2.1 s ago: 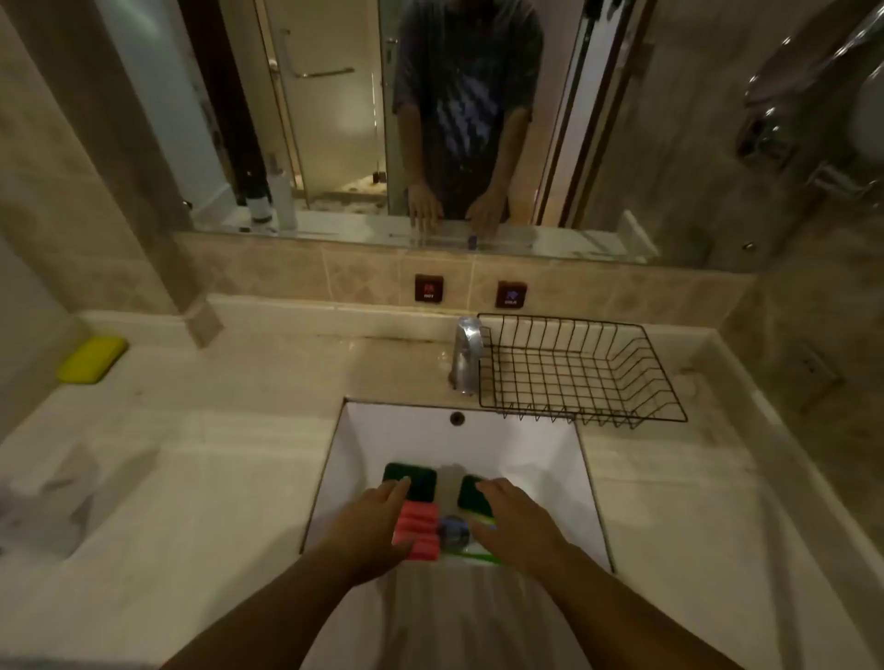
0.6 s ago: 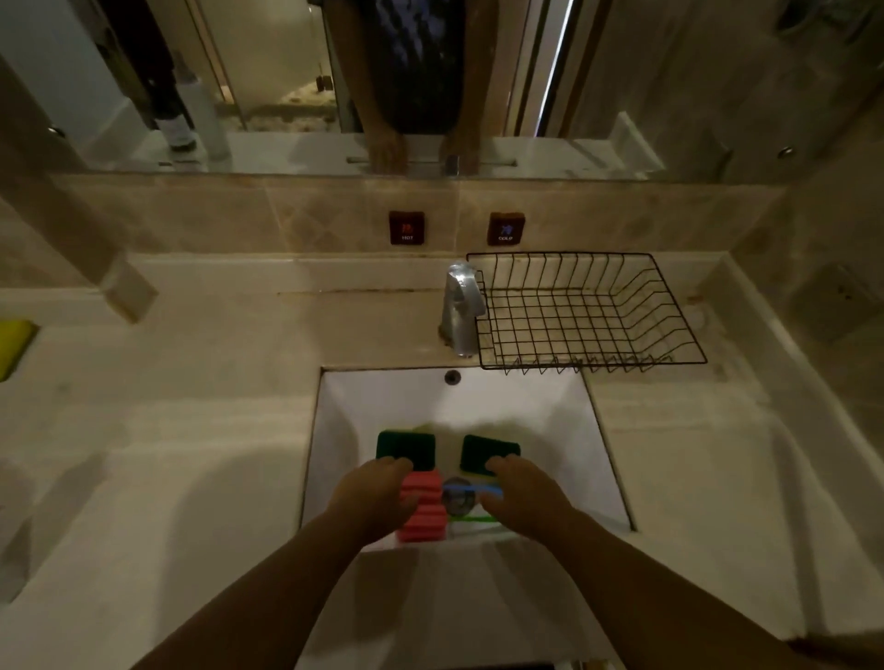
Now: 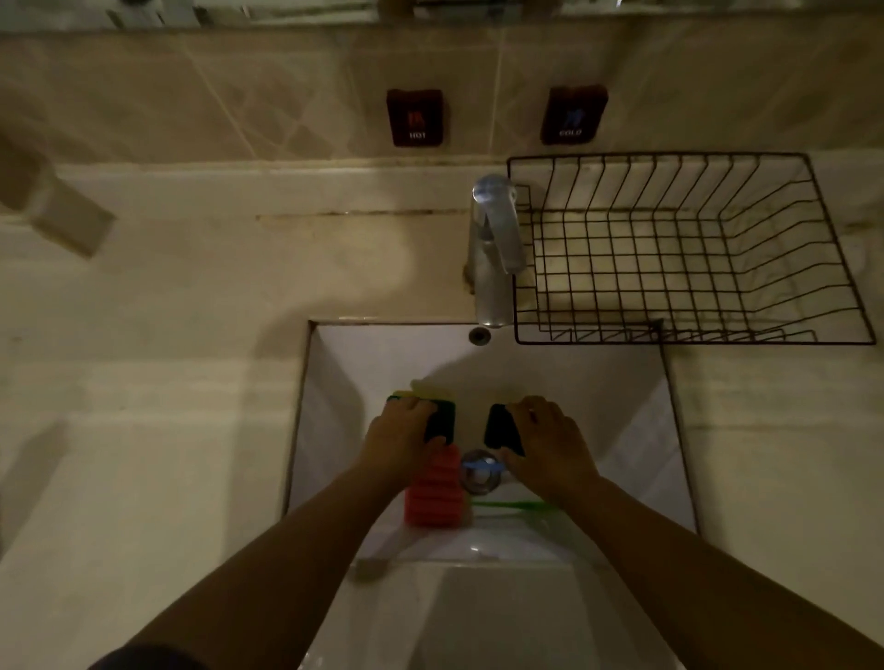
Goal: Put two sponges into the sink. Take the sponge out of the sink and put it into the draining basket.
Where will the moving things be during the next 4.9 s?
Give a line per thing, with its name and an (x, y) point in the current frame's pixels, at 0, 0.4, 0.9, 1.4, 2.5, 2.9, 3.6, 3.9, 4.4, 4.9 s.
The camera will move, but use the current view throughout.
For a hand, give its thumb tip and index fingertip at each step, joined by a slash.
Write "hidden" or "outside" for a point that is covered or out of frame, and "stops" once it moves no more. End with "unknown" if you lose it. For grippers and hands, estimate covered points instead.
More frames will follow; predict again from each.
green and yellow sponge: (421, 419) (424, 404) (425, 414) (421, 416) (403, 385) (411, 396) (581, 342) (619, 281) (593, 253) (586, 243)
green and yellow sponge: (518, 430) (517, 429) (515, 431) (514, 420) (544, 411) (560, 422) (692, 332) (713, 280) (670, 251) (656, 236)
left hand: (440, 437)/(431, 404) (441, 430)/(433, 391) (443, 439)/(432, 391) (443, 444)/(432, 382) (436, 424)/(421, 345) (445, 438)/(433, 357) (606, 378)/(598, 299) (635, 310)/(625, 242) (609, 275)/(600, 217) (594, 262)/(589, 209)
right hand: (498, 446)/(512, 402) (496, 452)/(512, 400) (499, 453)/(510, 405) (495, 444)/(509, 387) (513, 445)/(518, 356) (528, 455)/(544, 365) (671, 360)/(677, 281) (690, 309)/(697, 243) (648, 276)/(654, 220) (637, 265)/(642, 210)

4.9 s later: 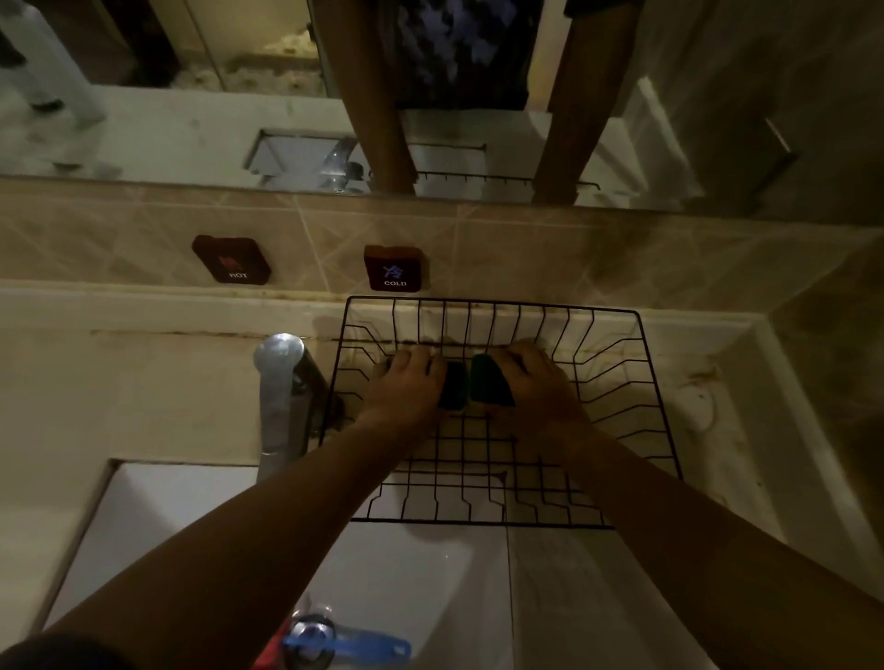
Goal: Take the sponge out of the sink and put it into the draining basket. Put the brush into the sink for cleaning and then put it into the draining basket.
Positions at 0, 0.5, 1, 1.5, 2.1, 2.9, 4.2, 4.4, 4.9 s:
green and yellow sponge: (434, 384) (428, 372) (427, 366) (428, 367) (429, 367) (422, 371) stops
left hand: (442, 404)/(439, 349) (441, 387)/(435, 341) (443, 385)/(442, 337) (441, 384)/(443, 342) (439, 388)/(442, 344) (413, 433)/(424, 390) outside outside outside
right hand: (489, 408)/(495, 352) (491, 399)/(497, 351) (482, 396)/(491, 356) (489, 394)/(489, 352) (487, 390)/(491, 357) (450, 444)/(464, 416) outside outside outside

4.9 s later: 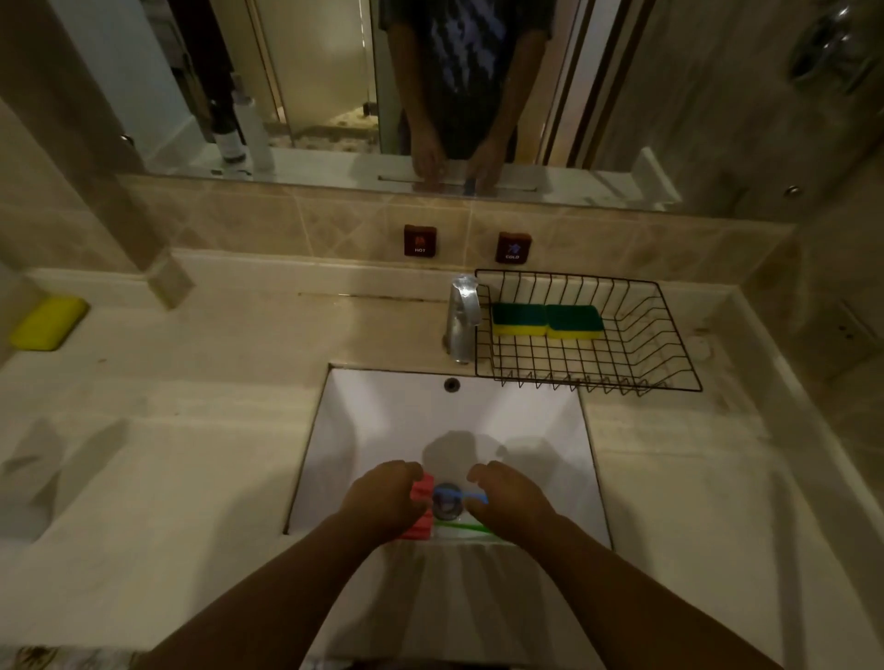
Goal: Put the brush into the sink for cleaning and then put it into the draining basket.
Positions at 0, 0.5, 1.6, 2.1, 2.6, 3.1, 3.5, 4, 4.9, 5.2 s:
blue-handled brush with red sponge head: (447, 493) (447, 493) (447, 495) (450, 486) (455, 447) (451, 393) (450, 392) (507, 383) (559, 330) (552, 335)
green-handled brush with red sponge head: (449, 524) (449, 524) (450, 525) (447, 518) (450, 495) (448, 453) (447, 448) (505, 440) (571, 359) (565, 356)
left hand: (430, 492)/(425, 480) (430, 506)/(431, 508) (456, 528)/(443, 522) (448, 512)/(444, 508) (461, 490)/(453, 494) (463, 448)/(451, 446) (462, 446)/(448, 441) (521, 435)/(503, 433) (574, 357)/(566, 361) (570, 351)/(561, 357)
right hand: (464, 498)/(468, 477) (468, 494)/(470, 474) (462, 498)/(463, 492) (469, 486)/(471, 488) (472, 448)/(475, 456) (472, 397)/(476, 406) (471, 398)/(474, 406) (532, 393)/(533, 403) (579, 331)/(578, 337) (573, 335)/(571, 342)

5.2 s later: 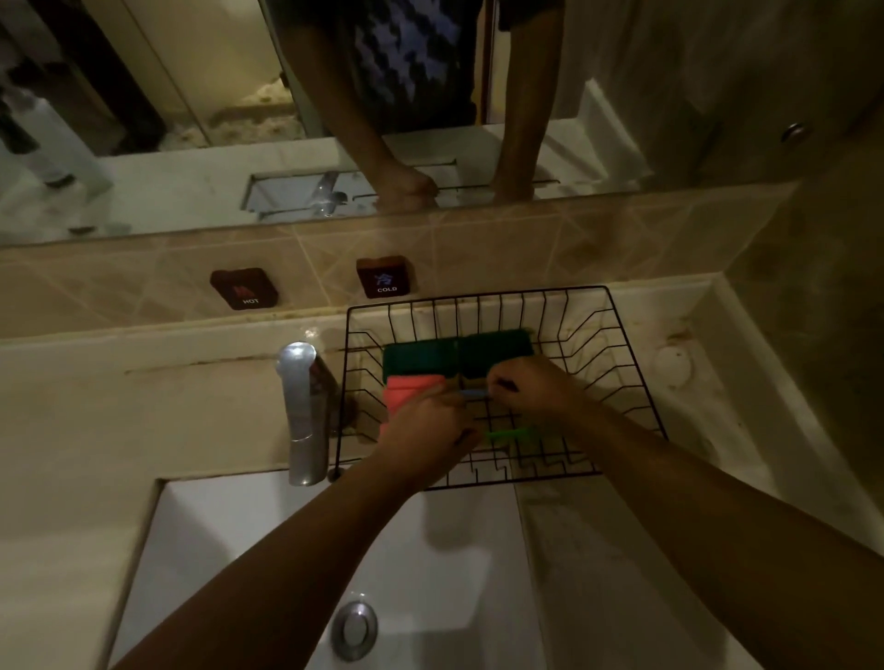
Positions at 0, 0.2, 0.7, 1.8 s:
blue-handled brush with red sponge head: (461, 394) (462, 404) (463, 410) (470, 410)
green-handled brush with red sponge head: (471, 437) (473, 442) (476, 448) (480, 454)
right hand: (491, 389)/(490, 397) (494, 402)/(494, 412) (487, 406)/(488, 413) (506, 400)/(498, 406)

